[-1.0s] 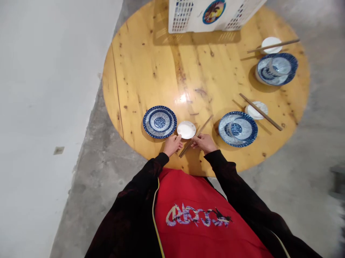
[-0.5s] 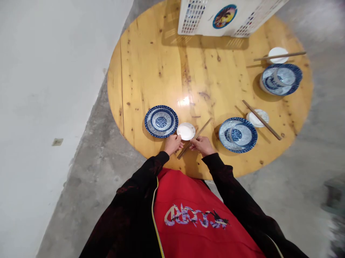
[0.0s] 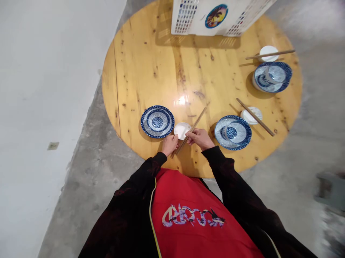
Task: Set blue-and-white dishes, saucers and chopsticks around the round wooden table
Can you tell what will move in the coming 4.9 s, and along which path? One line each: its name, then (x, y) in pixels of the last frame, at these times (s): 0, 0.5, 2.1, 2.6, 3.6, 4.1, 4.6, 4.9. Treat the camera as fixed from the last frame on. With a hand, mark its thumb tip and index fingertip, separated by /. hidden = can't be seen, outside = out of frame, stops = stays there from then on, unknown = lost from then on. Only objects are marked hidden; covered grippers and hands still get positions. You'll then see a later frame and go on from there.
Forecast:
pair of wooden chopsticks: (190, 131) (182, 131) hidden (185, 135) stops
left hand: (176, 135)/(178, 142) (176, 150)/(177, 153) unknown
right hand: (186, 135)/(187, 136) (176, 133)/(181, 135) (190, 134)/(191, 133) (199, 163)/(196, 160) (212, 192)/(204, 185) (251, 202)/(236, 194) outside/(323, 220) outside/(341, 194)

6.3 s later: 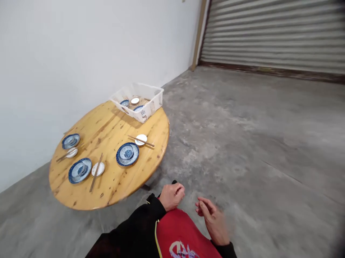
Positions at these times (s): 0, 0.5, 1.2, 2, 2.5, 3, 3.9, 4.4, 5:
blue-and-white plate: (139, 109) (139, 109) (139, 109) (144, 111) (144, 114) (142, 103) (138, 91) (160, 110) (167, 179)
left hand: (182, 189)/(185, 195) (189, 141)/(193, 143) (146, 107)/(148, 109) (140, 113)/(140, 116) (140, 115)/(136, 117) (137, 108)/(140, 109) (134, 96)/(138, 98) (158, 116)/(162, 121) (170, 202)/(181, 202)
right hand: (199, 200)/(197, 199) (209, 145)/(210, 151) (171, 103)/(172, 109) (147, 93)/(148, 96) (147, 109)/(149, 111) (146, 99)/(146, 99) (140, 86)/(141, 89) unknown

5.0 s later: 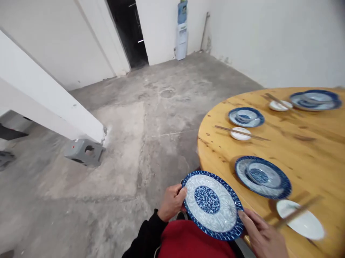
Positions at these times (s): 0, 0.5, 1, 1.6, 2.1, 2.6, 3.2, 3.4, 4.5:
blue-and-white plate: (209, 202) (177, 133) (182, 104) (206, 79) (239, 57) (279, 43) (344, 39) outside outside
left hand: (187, 188)/(183, 198) (165, 133)/(165, 140) (174, 103)/(171, 108) (200, 76)/(195, 80) (234, 55)/(226, 63) (279, 39)/(269, 49) outside/(334, 41) outside outside
right hand: (239, 212)/(235, 213) (191, 132)/(189, 137) (193, 105)/(192, 111) (214, 84)/(212, 90) (247, 62)/(240, 67) (279, 51)/(271, 55) (336, 50)/(324, 55) outside unknown

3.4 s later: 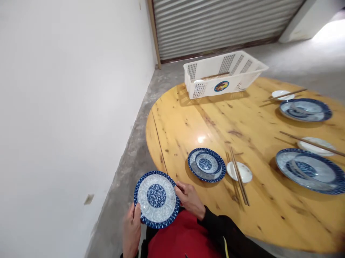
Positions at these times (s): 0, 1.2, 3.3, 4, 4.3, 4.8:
blue-and-white plate: (156, 197) (150, 139) (173, 115) (175, 113) stops
left hand: (141, 203)/(142, 214) (144, 133)/(140, 137) unknown

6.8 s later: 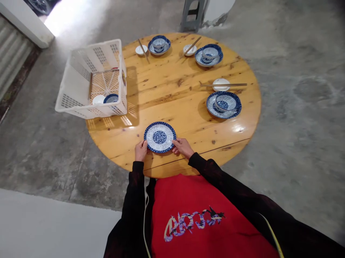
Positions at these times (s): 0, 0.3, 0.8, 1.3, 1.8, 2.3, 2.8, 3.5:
left hand: (148, 140)/(147, 146) (147, 142)/(148, 147) (136, 146)/(139, 147) (166, 155)/(169, 155) (288, 162)/(287, 167) (318, 132)/(318, 137) (326, 75)/(326, 80) (309, 7)/(306, 14)
right hand: (171, 141)/(173, 144) (171, 142)/(173, 146) (185, 151)/(186, 153) (205, 158)/(202, 158) (320, 174)/(300, 172) outside/(328, 145) (343, 96)/(325, 105) (314, 13)/(302, 27)

